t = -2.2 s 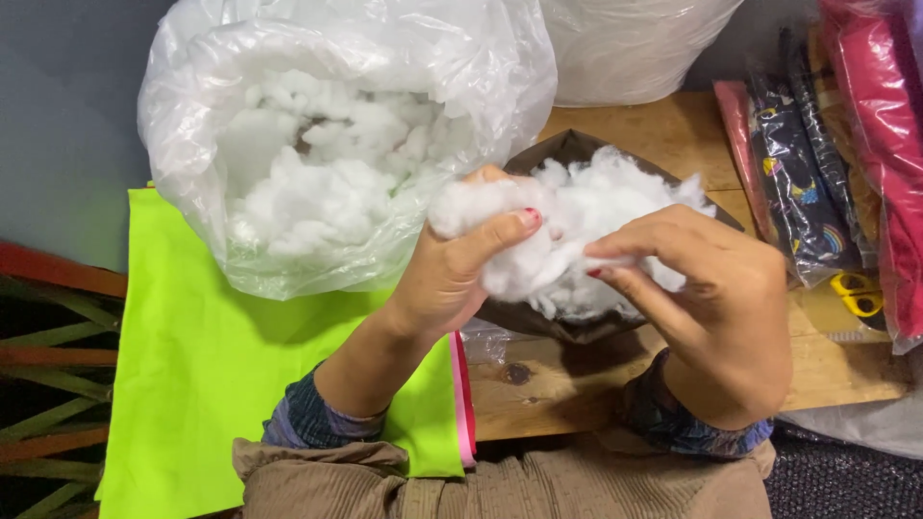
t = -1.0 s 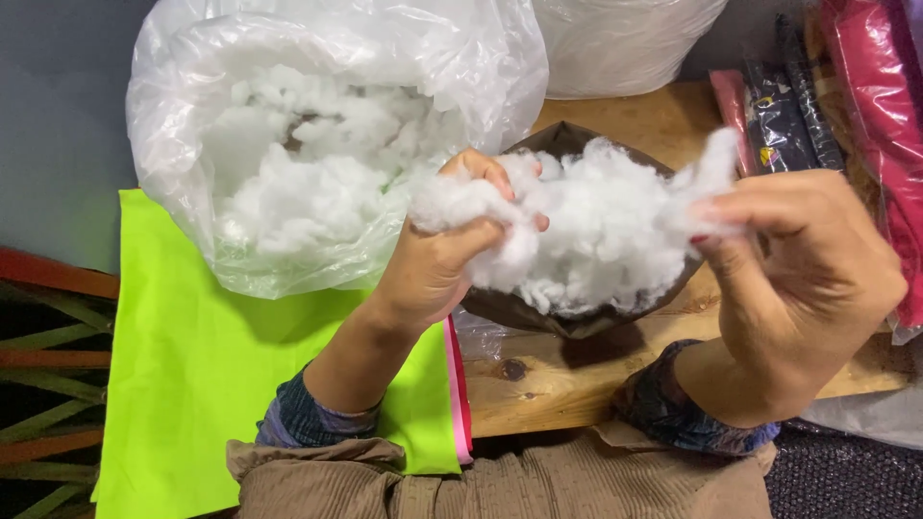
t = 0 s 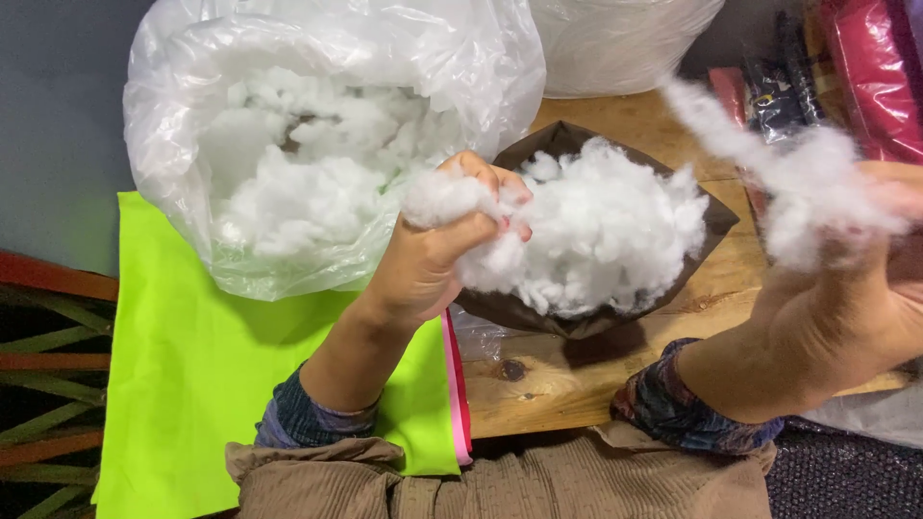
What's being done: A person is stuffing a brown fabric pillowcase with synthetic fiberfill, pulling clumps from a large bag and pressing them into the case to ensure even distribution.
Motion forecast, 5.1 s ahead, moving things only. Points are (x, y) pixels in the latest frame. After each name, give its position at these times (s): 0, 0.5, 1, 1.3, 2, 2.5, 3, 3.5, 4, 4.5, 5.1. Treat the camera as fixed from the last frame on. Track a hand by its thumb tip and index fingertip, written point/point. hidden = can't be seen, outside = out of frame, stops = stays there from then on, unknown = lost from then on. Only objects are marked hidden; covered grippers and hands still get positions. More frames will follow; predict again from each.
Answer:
white fiberfill clump: (469, 219) (530, 248) (494, 234) (486, 230) (491, 232) (534, 247) (527, 240) (503, 226) (541, 245) (507, 228) (487, 223)
left hand: (505, 222)/(492, 207) (537, 264)/(546, 184) (529, 231)/(526, 196) (509, 239)/(513, 196) (524, 244)/(518, 209) (541, 289)/(564, 201) (538, 242)/(546, 216) (528, 220)/(511, 239) (554, 257)/(529, 245) (517, 203)/(530, 144) (509, 215)/(504, 203)
right hand: (862, 228)/(862, 205) (573, 297)/(564, 208) (621, 211)/(630, 206) (626, 249)/(639, 238) (718, 220)/(752, 213) (562, 264)/(540, 208) (648, 200)/(653, 204) (756, 216)/(772, 211) (594, 238)/(594, 224) (562, 291)/(537, 248) (649, 215)/(653, 208)

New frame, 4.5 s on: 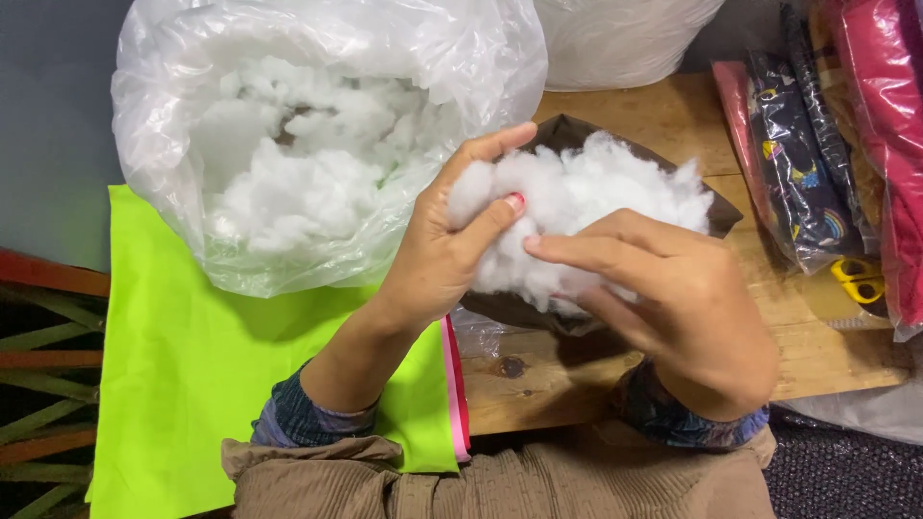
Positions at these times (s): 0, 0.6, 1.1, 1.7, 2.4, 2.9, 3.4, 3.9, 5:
white fiberfill clump: (508, 223) (487, 219) (486, 223) (482, 223) (529, 214) (538, 220) (556, 236) (544, 221) (538, 212)
left hand: (518, 198)/(532, 137) (510, 210)/(505, 198) (511, 214)/(462, 235) (511, 214)/(466, 229) (555, 214)/(544, 195) (546, 235)/(558, 191) (574, 244)/(571, 172) (559, 235)/(570, 192) (566, 205)/(560, 214)
right hand: (563, 288)/(539, 244) (653, 210)/(657, 203) (658, 199)/(663, 189) (508, 253)/(508, 188) (601, 269)/(619, 188) (645, 193)/(650, 193) (634, 215)/(639, 209) (855, 195)/(870, 207) (573, 253)/(567, 216)

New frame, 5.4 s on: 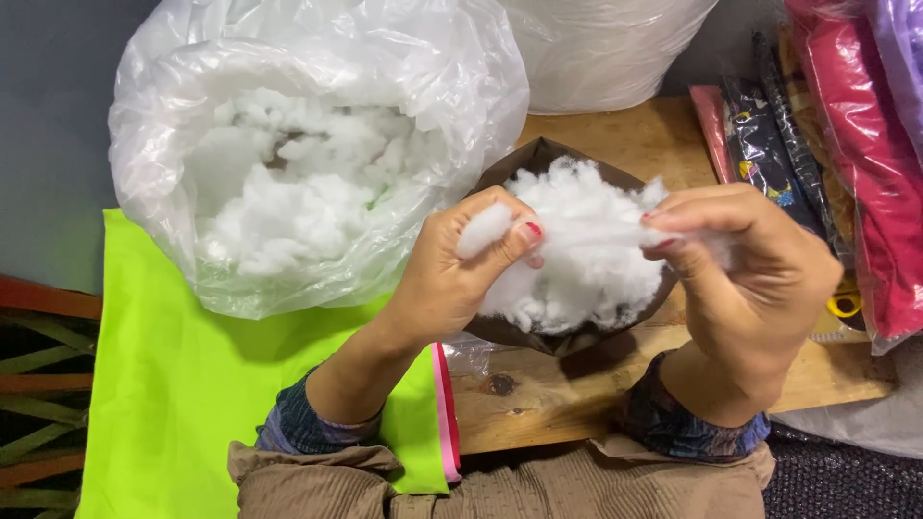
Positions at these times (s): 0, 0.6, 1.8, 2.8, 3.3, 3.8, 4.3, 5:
white fiberfill clump: (526, 235) (518, 239) (561, 270) (572, 252) (561, 268) (606, 236) (668, 229) (568, 263)
left hand: (537, 231)/(537, 243) (554, 234)/(552, 255) (550, 300)/(563, 176) (533, 243)/(522, 205) (530, 278)/(545, 209) (556, 256)/(549, 190) (534, 229)/(531, 228) (551, 251)/(529, 234)
right hand: (652, 222)/(662, 226) (555, 278)/(556, 203) (582, 266)/(580, 255) (611, 266)/(636, 204) (569, 279)/(566, 259) (629, 229)/(647, 220) (734, 227)/(755, 212) (556, 274)/(551, 219)

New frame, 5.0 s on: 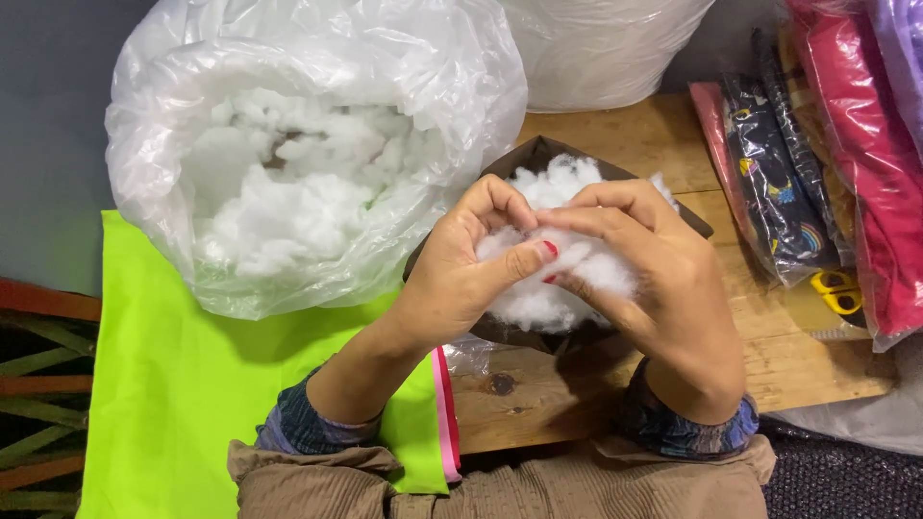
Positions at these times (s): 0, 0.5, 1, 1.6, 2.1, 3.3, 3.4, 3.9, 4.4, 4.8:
white fiberfill clump: (565, 259) (632, 223) (573, 263) (626, 238) (621, 261) (830, 268) (714, 234) (541, 228) hidden hidden
left hand: (548, 247)/(527, 230) (501, 250)/(517, 188) (512, 268)/(540, 187) (546, 271)/(554, 189) (526, 239)/(505, 156) (500, 212)/(498, 207) (540, 234)/(549, 216) (526, 252)/(525, 207) (515, 259)/(506, 197) (603, 260)/(572, 165)
right hand: (554, 270)/(549, 215) (640, 201)/(681, 192) (553, 285)/(550, 218) (606, 229)/(619, 222) (598, 272)/(620, 262) (825, 244)/(880, 201) (718, 213)/(736, 178) (541, 245)/(544, 204) (567, 238)/(582, 192) (605, 193)/(596, 145)

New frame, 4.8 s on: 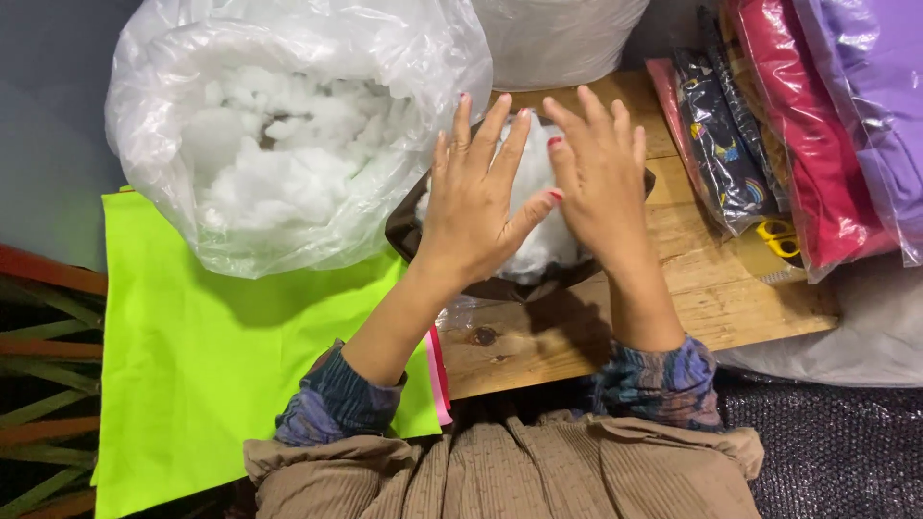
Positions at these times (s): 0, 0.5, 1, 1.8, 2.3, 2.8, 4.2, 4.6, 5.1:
white fiberfill clump: hidden hidden (265, 185) (271, 181) (338, 71) (352, 116) (398, 161) (413, 157) (437, 177)
left hand: (556, 195)/(527, 116) (533, 234)/(503, 170) (557, 223)/(518, 136) (264, 221)/(270, 184) (217, 111)/(155, 51) (357, 115)/(363, 110) (363, 128)/(408, 121) (374, 145)/(390, 148) (454, 168)/(441, 159)
right hand: (556, 138)/(549, 100) (505, 199)/(508, 166) (520, 183)/(522, 140) (285, 207)/(272, 200) (353, 104)/(367, 78) (380, 182)/(353, 159) (447, 205)/(422, 157) (470, 176)/(472, 161) (482, 202)/(484, 194)

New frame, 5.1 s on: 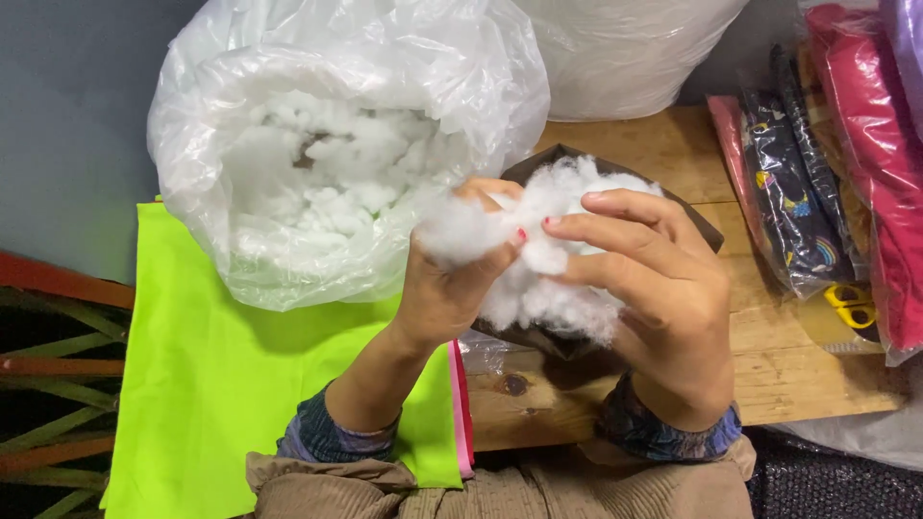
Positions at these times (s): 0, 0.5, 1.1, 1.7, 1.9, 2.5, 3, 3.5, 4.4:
white fiberfill clump: (498, 242) (496, 239) (560, 259) (523, 255) (534, 263) (503, 243) (493, 257) (528, 245) (528, 246)
left hand: (519, 235)/(505, 223) (506, 230)/(502, 226) (531, 263)/(529, 252) (520, 238)/(520, 238) (529, 245)/(536, 242) (472, 210)/(484, 204) (505, 221)/(520, 219) (530, 215)/(545, 200) (552, 240)/(558, 209)
right hand: (555, 287)/(554, 272) (672, 246)/(721, 204) (592, 260)/(592, 242) (655, 247)/(659, 236) (597, 273)/(588, 260) (654, 238)/(653, 233) (535, 297)/(543, 240) (608, 298)/(610, 206) (672, 216)/(671, 208)

